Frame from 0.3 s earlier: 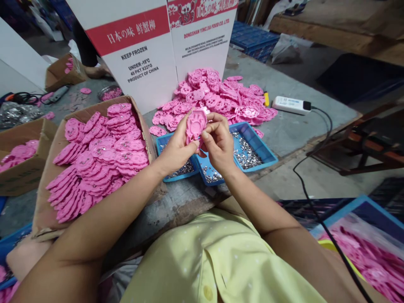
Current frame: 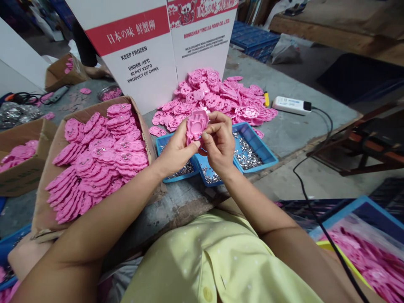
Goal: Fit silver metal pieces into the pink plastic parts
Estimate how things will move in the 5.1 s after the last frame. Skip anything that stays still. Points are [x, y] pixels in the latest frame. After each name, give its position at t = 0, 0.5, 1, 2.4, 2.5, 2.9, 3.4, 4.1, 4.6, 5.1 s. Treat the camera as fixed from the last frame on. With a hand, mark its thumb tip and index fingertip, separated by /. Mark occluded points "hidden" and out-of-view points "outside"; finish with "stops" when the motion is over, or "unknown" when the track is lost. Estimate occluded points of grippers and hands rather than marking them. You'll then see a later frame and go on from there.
pink plastic part: [197, 126] [194, 128] [194, 129] [187, 133] [186, 133] [186, 133] [185, 132] [185, 130] [181, 126] [188, 130]
small silver metal piece: hidden hidden hidden hidden hidden hidden [236, 134] [195, 137] [192, 134] [198, 131]
left hand: [206, 143]/[204, 119] [209, 136]/[198, 126] [209, 137]/[196, 128] [189, 138]/[192, 123] [188, 138]/[192, 123] [189, 138]/[192, 123] [190, 140]/[190, 126] [203, 138]/[191, 128] [202, 133]/[184, 125] [194, 138]/[192, 115]
right hand: [203, 132]/[203, 136] [200, 136]/[202, 140] [201, 136]/[204, 138] [234, 147]/[230, 147] [231, 146]/[228, 147] [233, 142]/[230, 141] [236, 135]/[237, 134] [195, 141]/[200, 140] [193, 136]/[194, 135] [196, 130]/[202, 137]

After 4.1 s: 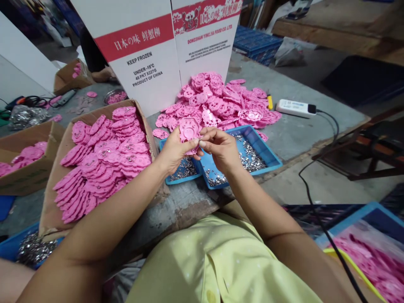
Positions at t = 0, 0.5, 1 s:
left hand: [207, 141]/[194, 131] [206, 136]/[188, 128] [198, 141]/[196, 118]
right hand: [199, 144]/[203, 142] [197, 139]/[198, 138] [199, 133]/[205, 140]

